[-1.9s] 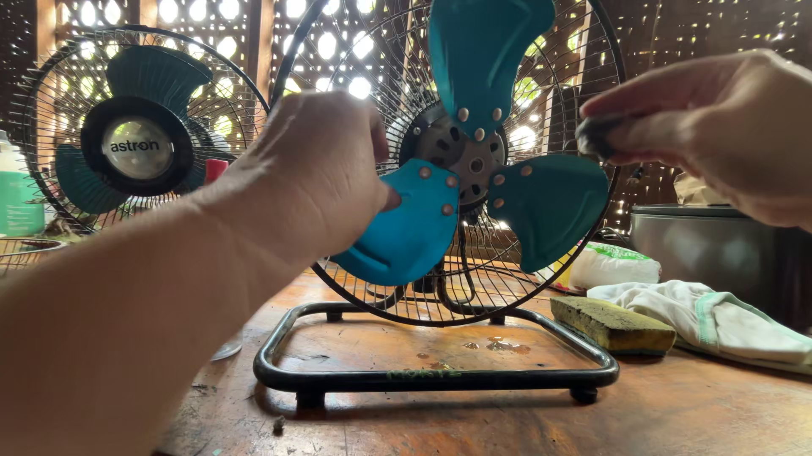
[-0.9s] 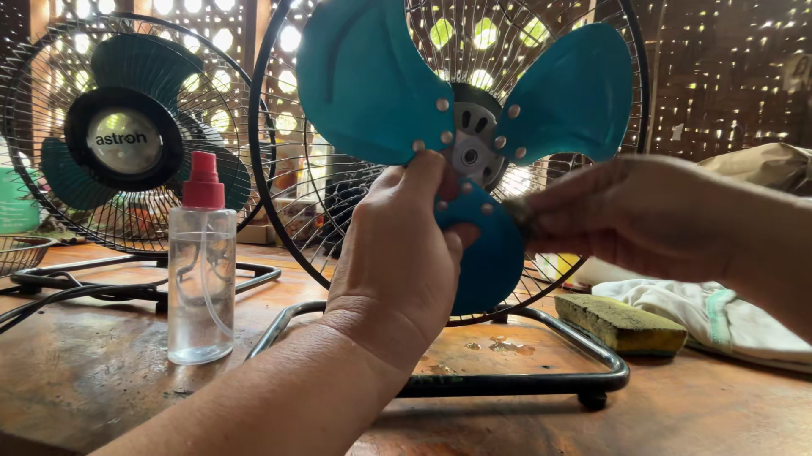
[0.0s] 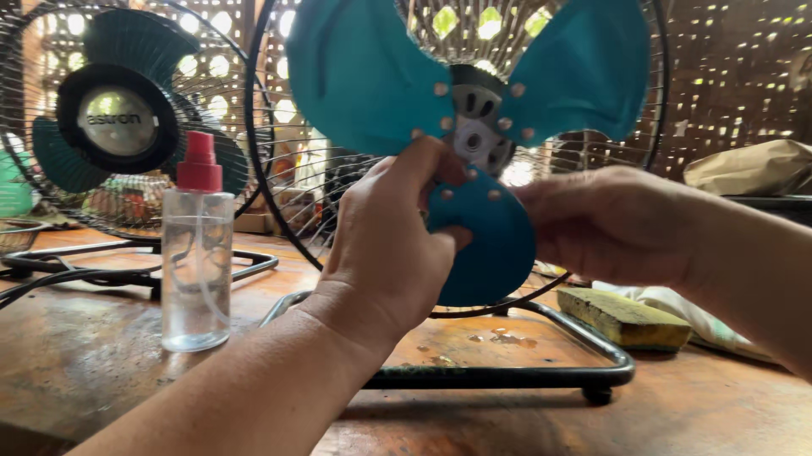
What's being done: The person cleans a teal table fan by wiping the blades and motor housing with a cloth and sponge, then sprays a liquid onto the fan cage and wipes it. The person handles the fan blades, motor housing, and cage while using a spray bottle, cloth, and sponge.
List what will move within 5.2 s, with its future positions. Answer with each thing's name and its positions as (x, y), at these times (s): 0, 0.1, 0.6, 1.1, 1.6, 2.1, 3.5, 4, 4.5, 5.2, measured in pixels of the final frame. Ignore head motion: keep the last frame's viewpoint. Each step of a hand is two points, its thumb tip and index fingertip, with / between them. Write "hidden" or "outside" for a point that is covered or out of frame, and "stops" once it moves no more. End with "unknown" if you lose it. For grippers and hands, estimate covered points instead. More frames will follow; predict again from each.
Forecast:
teal three-blade fan rotor: (473, 141) (479, 140) (475, 141) (478, 140) (476, 142) (484, 145) (492, 144) (486, 143) stops
small dirty gray cloth wad: hidden hidden hidden hidden hidden hidden hidden (533, 262) (670, 83) (526, 249)
left hand: (468, 236)/(459, 174) (466, 231)/(462, 170) (456, 227)/(462, 170) (430, 241)/(459, 184) (444, 252)/(456, 183) (435, 247)/(455, 187) (468, 240)/(468, 221) (448, 234)/(441, 214) (385, 204)/(379, 151) (463, 207)/(440, 192)
right hand: (526, 197)/(497, 212) (517, 236)/(498, 253) (492, 222)/(476, 242) (497, 208)/(468, 221) (486, 190)/(446, 234) (480, 207)/(434, 243) (555, 221)/(515, 236) (563, 244)/(537, 243) (647, 149)/(638, 117) (554, 229)/(520, 230)

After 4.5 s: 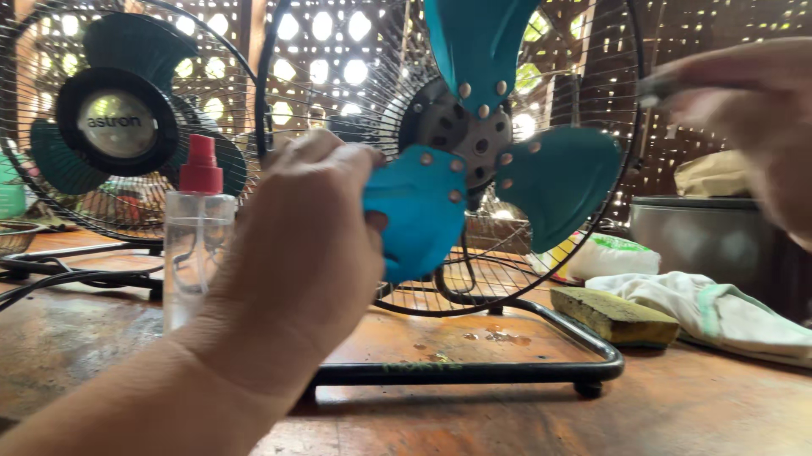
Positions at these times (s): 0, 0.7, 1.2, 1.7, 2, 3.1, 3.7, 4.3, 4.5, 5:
small dirty gray cloth wad: (656, 91) (520, 251) hidden hidden hidden hidden hidden hidden hidden (314, 173)
left hand: (383, 209)/(376, 158) (458, 210)/(435, 196) (457, 205)/(444, 192) (444, 206)/(441, 188) (443, 202)/(444, 189) (388, 233)/(412, 234) (402, 268)/(414, 269) (383, 268)/(399, 263) (391, 277)/(400, 264) (360, 201)/(345, 214)
right hand: (635, 154)/(626, 123) (546, 231)/(514, 232) (512, 270)/(488, 268) (507, 218)/(483, 222) (495, 231)/(472, 239) (476, 261)/(447, 247) (457, 280)/(464, 277) (457, 288)/(473, 292) (457, 288)/(479, 295) (458, 274)/(477, 294)

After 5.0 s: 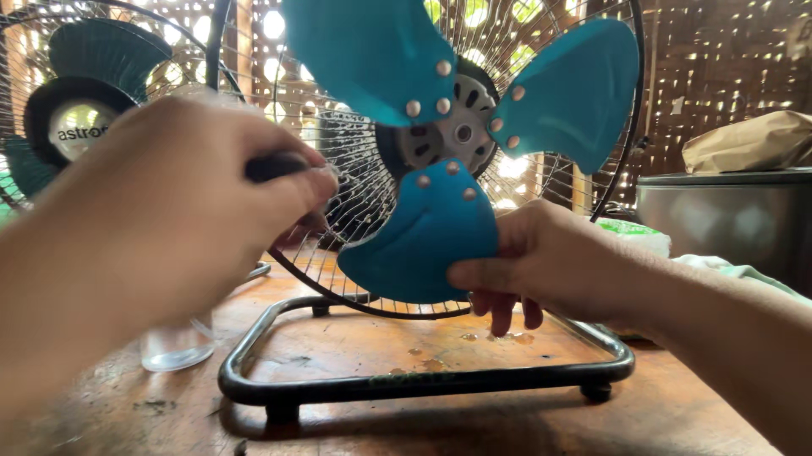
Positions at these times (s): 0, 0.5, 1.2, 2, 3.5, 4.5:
teal three-blade fan rotor: (463, 133) (463, 136) (482, 138) (472, 137) (459, 140) (445, 133)
small dirty gray cloth wad: (285, 175) (261, 242) (267, 188) (333, 167) outside (470, 34)
left hand: (338, 202)/(325, 217) (271, 261)/(271, 255) (274, 195)/(265, 194) (312, 195)/(292, 211) (367, 22)/(352, 48) (327, 26)/(327, 26)
right hand: (451, 274)/(473, 293) (400, 241)/(391, 280) (407, 228)/(381, 268) (454, 266)/(470, 310) outside (483, 47)/(477, 31)

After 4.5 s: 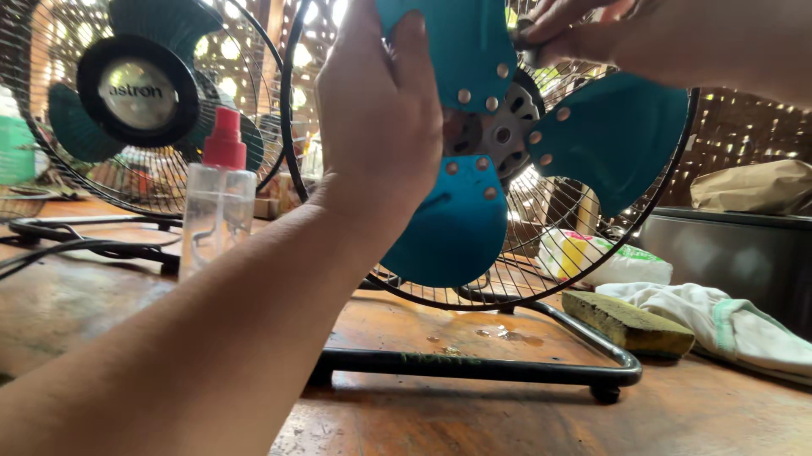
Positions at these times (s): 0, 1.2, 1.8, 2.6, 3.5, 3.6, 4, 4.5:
small dirty gray cloth wad: (528, 44) (544, 62) (583, 51) (533, 89) (636, 54) (647, 50) (694, 34) (653, 11)
left hand: (415, 17)/(409, 16) (422, 21)/(405, 30) (427, 28)/(408, 34) (437, 30)/(415, 31) (432, 5)/(425, 10) outside/(425, 12) outside (394, 111)/(356, 89)
right hand: (539, 59)/(534, 43) (552, 76)/(566, 54) (580, 64)/(585, 52) (545, 109)/(545, 94) (596, 67)/(582, 53) (608, 61)/(594, 46) (644, 58)/(628, 40) (653, 75)/(636, 55)

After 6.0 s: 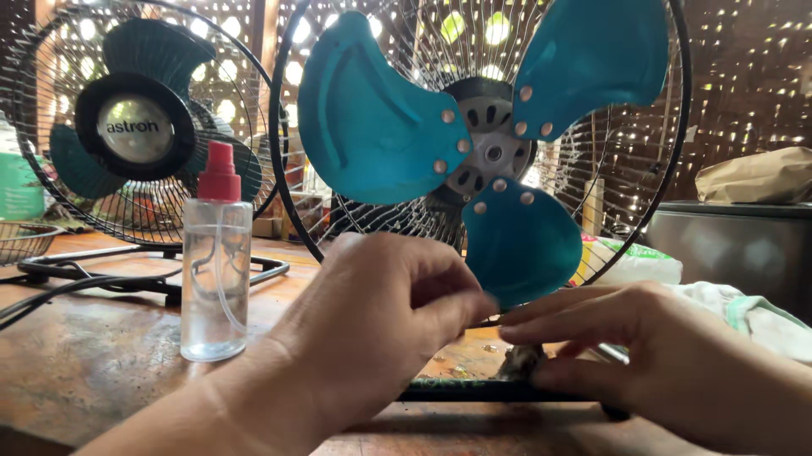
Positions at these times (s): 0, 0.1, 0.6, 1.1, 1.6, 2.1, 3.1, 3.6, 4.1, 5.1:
small dirty gray cloth wad: (520, 364) (520, 370) (538, 382) stops
yellow-green sponge: (629, 330) (629, 330) (629, 330) (629, 330) (629, 330) (629, 330) (627, 315) outside outside outside
left hand: (473, 309)/(462, 312) (475, 307)/(466, 315) (453, 297)/(480, 268) (473, 291)/(466, 248) (562, 357)/(509, 210) (515, 296)/(464, 199) (463, 321)/(469, 285) (471, 274)/(444, 257) (396, 1)/outside (456, 14)/(433, 17)
right hand: (551, 378)/(513, 338) (540, 370)/(511, 330) (535, 318)/(518, 286) (581, 301)/(550, 282) outside/(590, 245) (669, 252)/(649, 224) (610, 319)/(617, 309) (771, 145)/outside (680, 28)/outside outside

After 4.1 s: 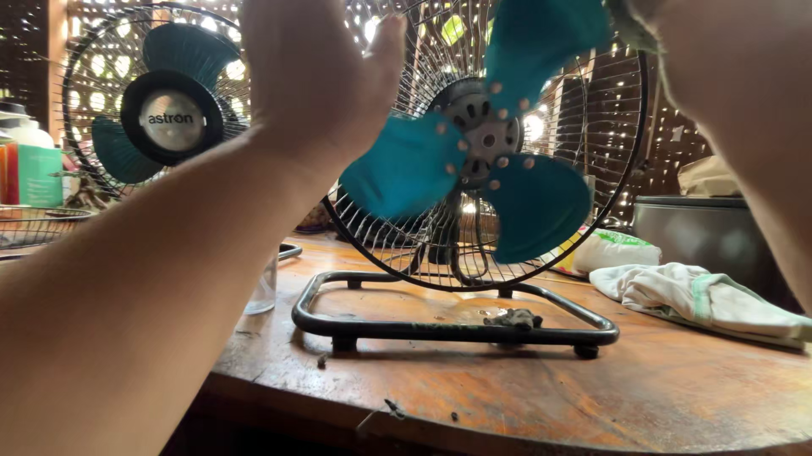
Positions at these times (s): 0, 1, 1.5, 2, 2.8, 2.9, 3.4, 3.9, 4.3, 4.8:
teal three-blade fan rotor: (488, 139) (489, 141) (485, 148) (487, 151) (473, 154) stops
yellow-green sponge: (631, 23) (597, 6) (552, 6) outside (479, 9) outside (464, 48) outside outside (469, 64)
left hand: (403, 27)/outside (448, 35)/(431, 35) (419, 36)/(379, 50) (405, 43)/(367, 61) (406, 30)/(361, 44) (402, 35)/(374, 42) (400, 36)/(370, 48) (394, 42)/(368, 56) (394, 48)/(367, 56) (397, 51)/(373, 57)
right hand: (614, 49)/outside (595, 25)/outside (563, 18)/outside (522, 17)/outside (484, 63)/outside (485, 35)/outside (493, 68)/(462, 57) outside outside (483, 69)/(460, 53)

